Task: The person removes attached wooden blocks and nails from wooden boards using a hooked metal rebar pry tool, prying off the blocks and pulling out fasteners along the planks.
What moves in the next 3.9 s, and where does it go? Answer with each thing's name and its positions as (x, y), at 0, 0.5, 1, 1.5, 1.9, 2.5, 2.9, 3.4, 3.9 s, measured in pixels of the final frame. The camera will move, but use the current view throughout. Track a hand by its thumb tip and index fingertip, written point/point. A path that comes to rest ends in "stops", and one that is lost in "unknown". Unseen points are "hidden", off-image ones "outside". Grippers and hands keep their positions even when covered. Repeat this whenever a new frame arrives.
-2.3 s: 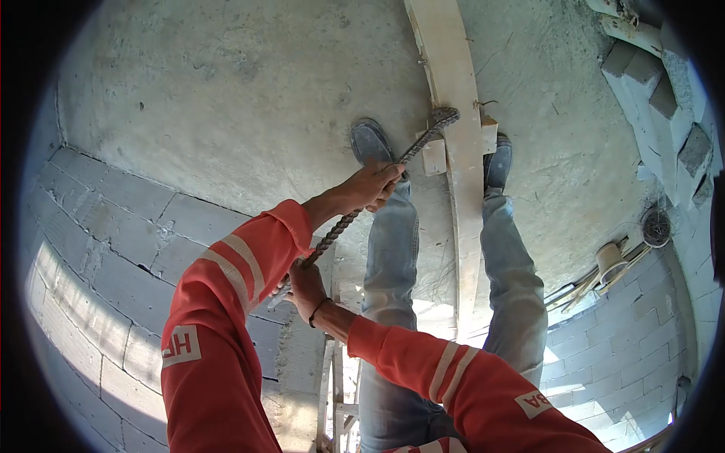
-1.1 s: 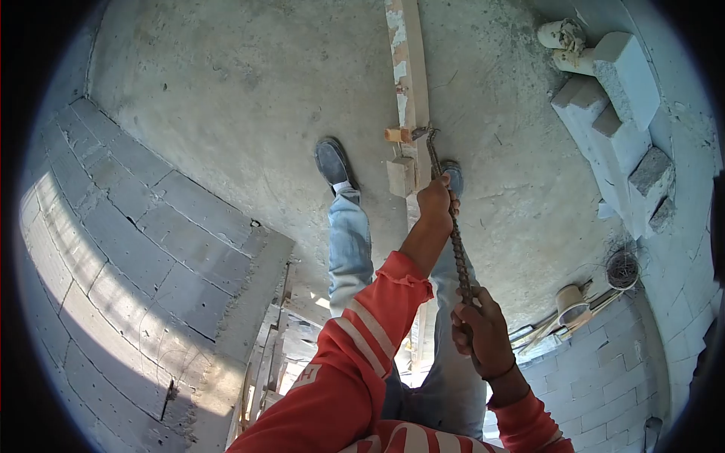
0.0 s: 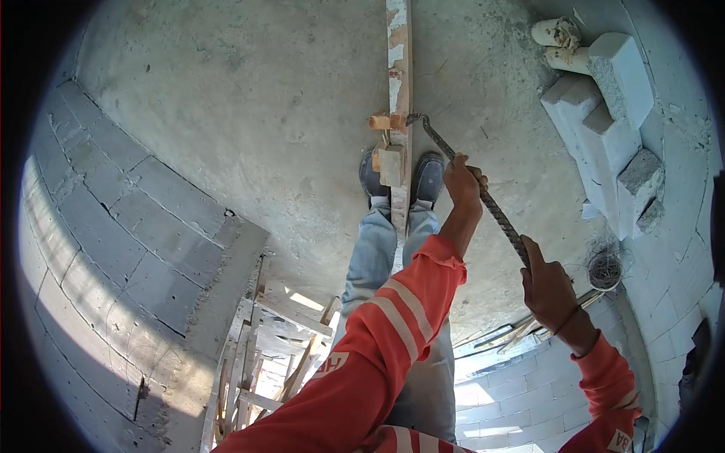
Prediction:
hooked metal rebar pry tool: (489, 202) (487, 182) (449, 102) (462, 130) (476, 169) (496, 123) (496, 186) (506, 139) (477, 197)
left hand: (461, 152)/(466, 157) (447, 135)/(457, 139) (462, 104)/(456, 101) (437, 110)/(441, 105) (447, 132)/(447, 132) (472, 100)/(474, 104) (456, 141)/(457, 142) (467, 122)/(467, 122) (451, 149)/(451, 151)
right hand: (524, 270)/(528, 236) (546, 258)/(533, 204) (446, 86)/(455, 105) (489, 129)/(502, 135) (500, 217)/(507, 224) (561, 129)/(576, 128) (535, 236)/(528, 239) (560, 153)/(573, 150) (505, 256)/(514, 251)

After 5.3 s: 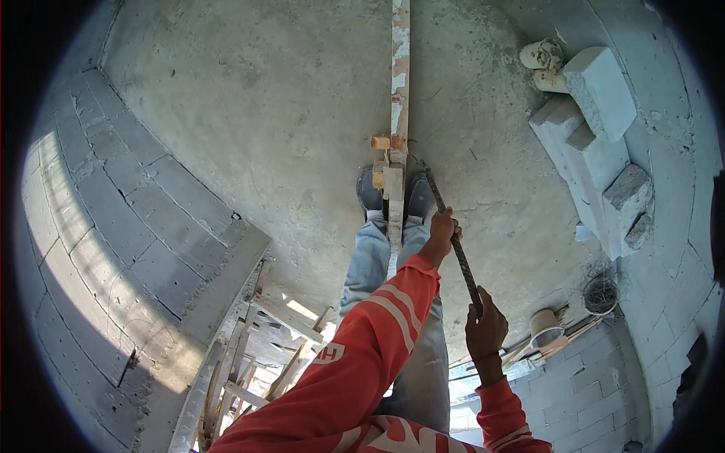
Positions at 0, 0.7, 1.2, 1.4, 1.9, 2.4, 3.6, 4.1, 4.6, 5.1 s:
hooked metal rebar pry tool: (458, 249) (455, 263) (479, 176) (460, 109) (429, 39) (439, 82) (440, 231) (447, 221) (461, 238) (495, 94)
left hand: (449, 202)/(452, 208) (446, 220)/(447, 227) (451, 138)/(454, 146) (438, 100)/(444, 108) (427, 58)/(434, 62) (431, 78)/(432, 79) (453, 218)/(448, 213) (432, 99)/(433, 114) (469, 170)/(454, 150) (473, 71)/(472, 77)
right hand: (475, 306)/(483, 286) (465, 322)/(474, 303) (533, 217)/(527, 192) (513, 85)/(511, 103) outside (425, 54)/(439, 51) (454, 311)/(461, 305) (451, 325)/(458, 311) (453, 312)/(453, 310) (558, 135)/(554, 111)

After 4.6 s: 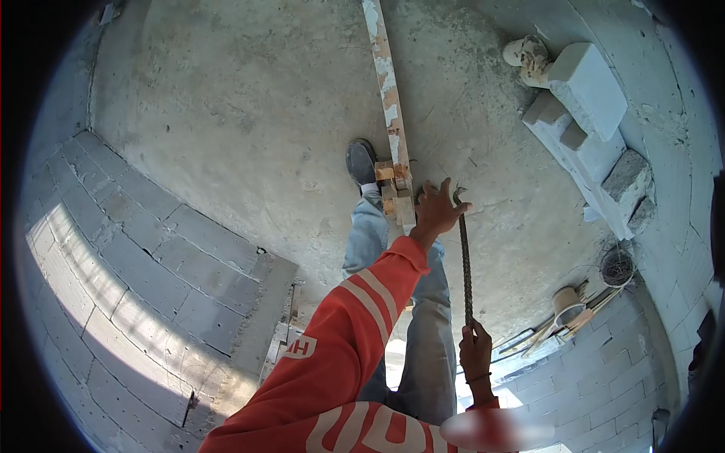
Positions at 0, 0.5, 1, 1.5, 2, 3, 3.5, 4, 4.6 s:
hooked metal rebar pry tool: (466, 260) (478, 139) outside outside outside (403, 53) (419, 214) (473, 229) (475, 265)
left hand: (466, 198)/(450, 180) (457, 107)/(457, 111) outside/(424, 1) outside outside (396, 37)/(391, 40) (409, 181)/(410, 176) (421, 180)/(399, 168) (408, 137)/(390, 123)
right hand: (465, 325)/(466, 322) (537, 188)/(533, 163) outside outside outside (400, 48)/(412, 59) (446, 258)/(453, 239) (470, 304)/(480, 289) (467, 323)/(476, 313)

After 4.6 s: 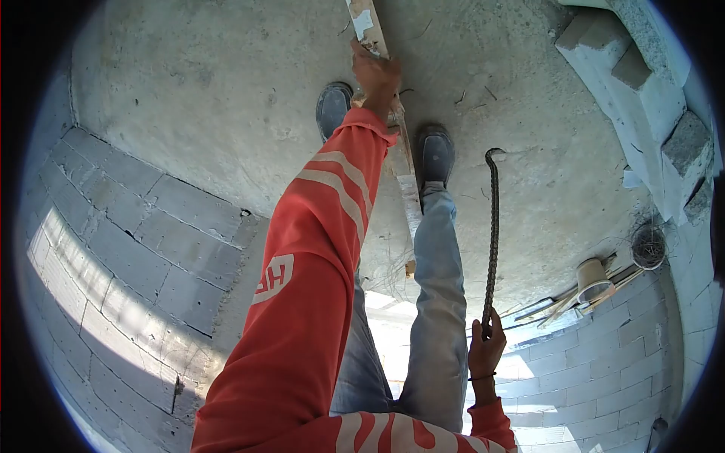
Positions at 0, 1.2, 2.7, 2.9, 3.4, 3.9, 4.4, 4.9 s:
hooked metal rebar pry tool: (494, 238) hidden hidden outside hidden hidden hidden hidden
long wooden plank with attached blocks: (393, 125) (357, 98) (367, 111) (365, 112) (368, 102) stops
left hand: (393, 55)/(363, 38) (378, 71)/(350, 62) (386, 69)/(350, 47) (379, 61)/(343, 44) (387, 64)/(347, 44) stops

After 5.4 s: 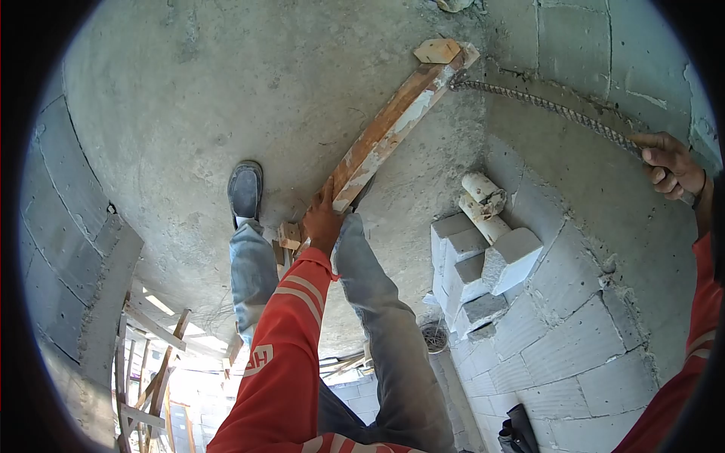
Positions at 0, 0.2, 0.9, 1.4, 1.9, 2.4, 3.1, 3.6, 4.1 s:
hooked metal rebar pry tool: (562, 110) (560, 111) (492, 180) (436, 234) (422, 230) (401, 236) (406, 288) (389, 300) (400, 313)
long wooden plank with attached blocks: (314, 232) (316, 232) (321, 226) (310, 233) (296, 243) (293, 254) (293, 254) (293, 254) (287, 262)
left hand: (346, 208)/(330, 173) (348, 209)/(331, 176) (343, 211)/(328, 176) (322, 239)/(313, 201) (325, 272)/(319, 243) (400, 276)/(393, 279) (341, 302)/(331, 294) (260, 285)/(251, 272) (309, 280)/(309, 265)
right hand: (645, 147)/(629, 138) (643, 149)/(626, 138) (511, 269)/(520, 236) (412, 320)/(422, 305) (394, 307)/(406, 293) (380, 329)/(392, 311) (390, 347)/(402, 333) (387, 335)/(394, 323) (403, 337)/(408, 328)

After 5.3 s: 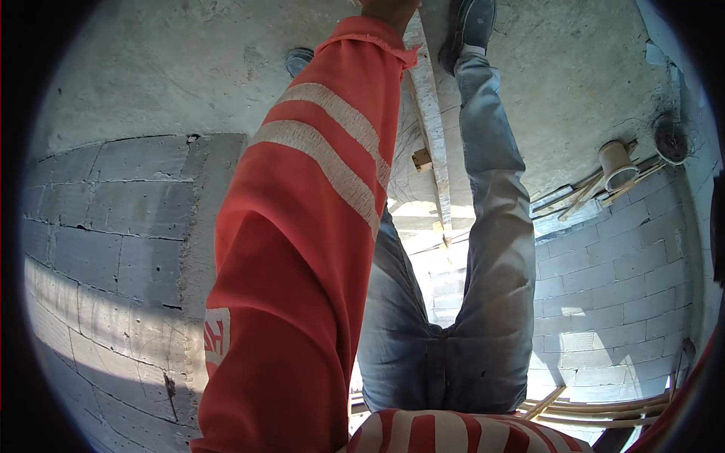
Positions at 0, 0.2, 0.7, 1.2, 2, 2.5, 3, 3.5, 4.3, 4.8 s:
long wooden plank with attached blocks: (417, 51) (430, 77) outside outside (333, 0) outside outside outside outside outside
left hand: outside outside outside outside outside/(267, 1) outside outside unknown

